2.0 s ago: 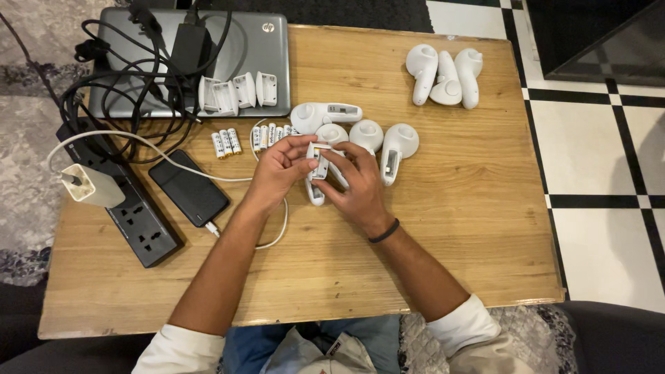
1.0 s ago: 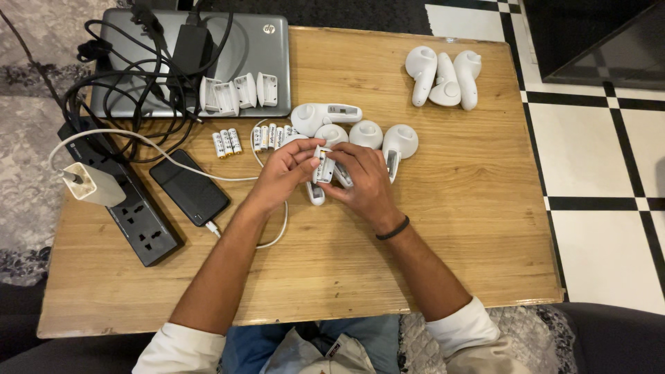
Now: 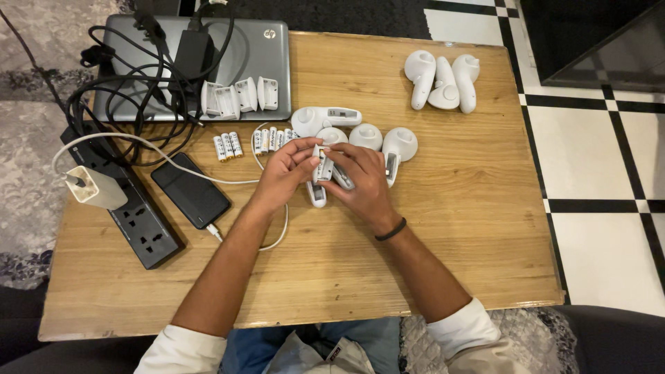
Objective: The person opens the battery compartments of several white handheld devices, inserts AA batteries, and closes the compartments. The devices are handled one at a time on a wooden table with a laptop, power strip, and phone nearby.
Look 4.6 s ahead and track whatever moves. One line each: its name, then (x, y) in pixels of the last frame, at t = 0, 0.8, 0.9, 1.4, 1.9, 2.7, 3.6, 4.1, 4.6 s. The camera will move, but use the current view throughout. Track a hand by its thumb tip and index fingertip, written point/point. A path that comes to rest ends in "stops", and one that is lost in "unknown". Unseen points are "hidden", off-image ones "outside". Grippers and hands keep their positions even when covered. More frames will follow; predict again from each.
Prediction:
white battery holder: (322, 165) (322, 161) (320, 160) (299, 149) (262, 134) (222, 133) (229, 132) (291, 148) (294, 145)
white AA battery: (322, 164) (325, 168) (324, 167) (332, 157) (309, 162) (246, 142) stops
left hand: (315, 159)/(320, 141) (314, 157)/(319, 140) (312, 156)/(316, 139) (289, 141)/(293, 125) (251, 123)/(252, 109) (205, 124)/(208, 110) (212, 124)/(215, 110) (282, 137)/(286, 126) (278, 134)/(283, 118)
right hand: (320, 183)/(327, 152) (329, 172)/(338, 162) (329, 174)/(338, 162) (339, 164)/(347, 149) (316, 162)/(319, 147) (244, 136)/(245, 127) (251, 134)/(250, 122) (294, 178)/(303, 131) (296, 165)/(299, 123)

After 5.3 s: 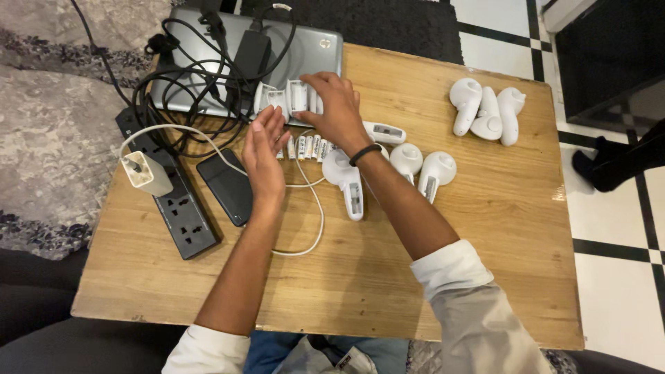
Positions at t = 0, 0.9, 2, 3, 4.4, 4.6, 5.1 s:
white handheld controller: (467, 102) (467, 102) (467, 102) (472, 104) (460, 94) (442, 98) (375, 125)
left hand: (253, 125)/(270, 108) (294, 134)/(311, 115) (355, 154)/(363, 135) (425, 125)/(431, 113) (406, 118)/(414, 107) (389, 117)/(398, 105) (358, 131)/(364, 121)
right hand: (297, 117)/(303, 79) (358, 158)/(369, 122) (436, 172)/(454, 154) (460, 128)/(482, 109) (457, 123)/(481, 102) (440, 132)/(465, 107) (382, 162)/(405, 133)

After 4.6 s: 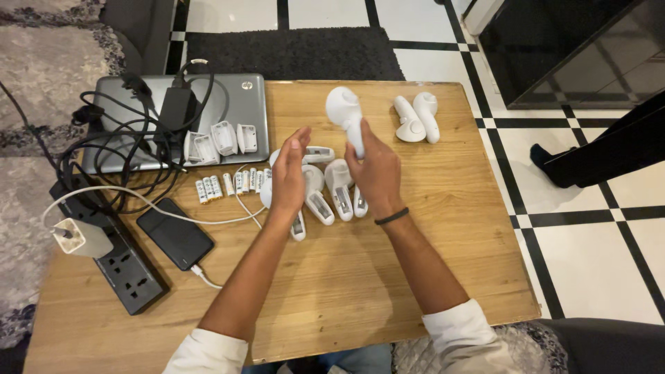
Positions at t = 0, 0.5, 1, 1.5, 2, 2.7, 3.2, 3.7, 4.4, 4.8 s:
white handheld controller: (347, 115) (290, 153) (267, 168) (265, 172) (260, 174) (248, 173) (236, 175) (226, 175) (233, 171) (234, 169)
left hand: (295, 142)/(306, 129) (272, 160)/(279, 149) (271, 179)/(259, 159) (268, 181)/(253, 160) (263, 179)/(251, 162) (253, 175)/(241, 161) (242, 176)/(232, 164) (233, 177)/(221, 164) (237, 178)/(227, 162) (238, 180)/(223, 159)
right hand: (348, 145)/(363, 119) (298, 183)/(308, 153) (277, 208)/(292, 173) (275, 219)/(292, 197) (272, 221)/(286, 198) (266, 221)/(273, 201) (255, 224)/(260, 199) (250, 222)/(251, 202) (253, 220)/(263, 195) (259, 211)/(265, 185)

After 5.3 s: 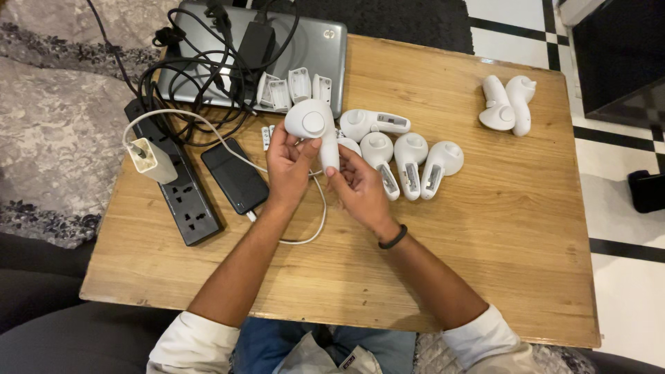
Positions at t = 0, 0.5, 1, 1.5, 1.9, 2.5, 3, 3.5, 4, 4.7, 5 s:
white handheld controller: (316, 128) (317, 127) (316, 128) (315, 128) (322, 132) (331, 139) (323, 133) (322, 133) (320, 132) (326, 154) (330, 172)
white battery holder: hidden hidden hidden hidden hidden (342, 164) (338, 158) (340, 156) (345, 157) (354, 145) (356, 142)
red AA battery: hidden hidden hidden hidden hidden hidden hidden hidden (338, 157) (351, 144) (352, 143)
left hand: (317, 141)/(302, 115) (317, 139)/(302, 115) (318, 142)/(301, 116) (317, 142)/(297, 118) (324, 146)/(304, 122) (334, 151)/(318, 125) (326, 142)/(313, 126) (324, 143)/(310, 127) (323, 139)/(309, 124) (337, 155)/(320, 134) (338, 175)/(315, 149)
right hand: (328, 170)/(329, 145) (333, 171)/(331, 144) (335, 168)/(333, 141) (335, 167)/(332, 140) (343, 170)/(336, 143) (351, 171)/(334, 156) (329, 168)/(346, 142) (332, 167)/(346, 151) (343, 163)/(355, 149) (357, 147)/(362, 140) (359, 144)/(364, 137)

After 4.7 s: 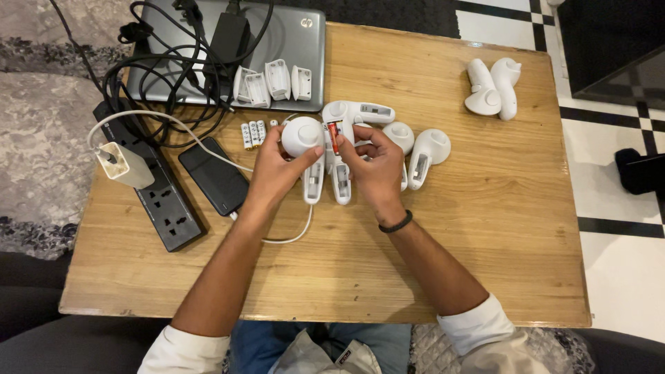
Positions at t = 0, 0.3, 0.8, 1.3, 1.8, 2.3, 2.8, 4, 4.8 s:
white handheld controller: (306, 149) (313, 167) (323, 180) (320, 188) stops
white battery holder: (337, 137) (340, 135) (340, 135) (337, 135) (328, 142) (327, 141) (324, 140) (326, 154) (318, 151)
red AA battery: (334, 137) (336, 136) (335, 136) (332, 136) (323, 143) (321, 142) (319, 140) (324, 153) (320, 145)
left hand: (321, 149)/(302, 127) (322, 169)/(298, 143) (334, 184)/(308, 159) (333, 182)/(316, 139) (332, 167)/(320, 116) (333, 165)/(321, 117) (329, 162)/(319, 115) (327, 183)/(322, 133) (326, 172)/(317, 125)
right hand: (340, 140)/(345, 132) (342, 136)/(347, 128) (344, 135)/(345, 130) (341, 136)/(339, 134) (334, 143)/(329, 137) (329, 151)/(339, 111) (327, 157)/(333, 119) (332, 175)/(331, 135) (329, 167)/(317, 149)

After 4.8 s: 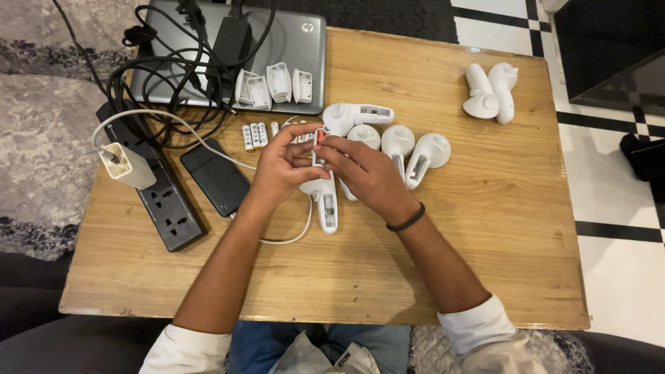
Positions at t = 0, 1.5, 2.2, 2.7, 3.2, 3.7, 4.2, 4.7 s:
white battery holder: (319, 152) (247, 104) (249, 108) (295, 132) (312, 153) (314, 153) (317, 153) (318, 157)
red AA battery: (322, 145) hidden hidden hidden (266, 132) stops
left hand: (327, 172)/(318, 127) (258, 126)/(233, 87) (262, 128)/(235, 88) (303, 159)/(285, 112) (312, 178)/(307, 129) (315, 174)/(306, 133) (318, 172)/(311, 132) (317, 179)/(313, 136)
right hand: (331, 168)/(319, 150) (279, 149)/(280, 145) (270, 144)/(271, 138) (315, 153)/(314, 131) (326, 171)/(323, 137) (325, 171)/(322, 138) (323, 168)/(326, 140) (328, 162)/(329, 136)

